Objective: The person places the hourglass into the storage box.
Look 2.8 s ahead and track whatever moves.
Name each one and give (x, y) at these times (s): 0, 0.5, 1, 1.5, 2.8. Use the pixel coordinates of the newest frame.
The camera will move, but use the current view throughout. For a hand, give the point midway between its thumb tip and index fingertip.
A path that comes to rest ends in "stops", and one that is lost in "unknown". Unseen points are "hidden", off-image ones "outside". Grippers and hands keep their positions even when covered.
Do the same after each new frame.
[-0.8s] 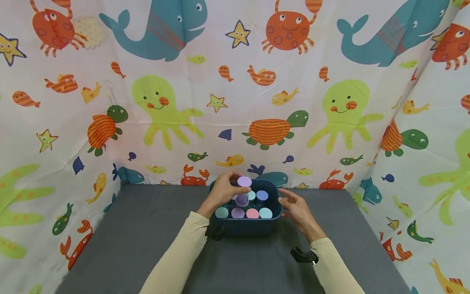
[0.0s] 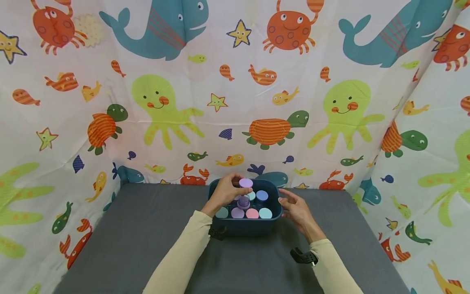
purple hourglass: (245, 194) (244, 195) (244, 200) (244, 202) (243, 204)
left hand: (249, 185) (248, 188) (249, 197) (248, 200) (248, 204)

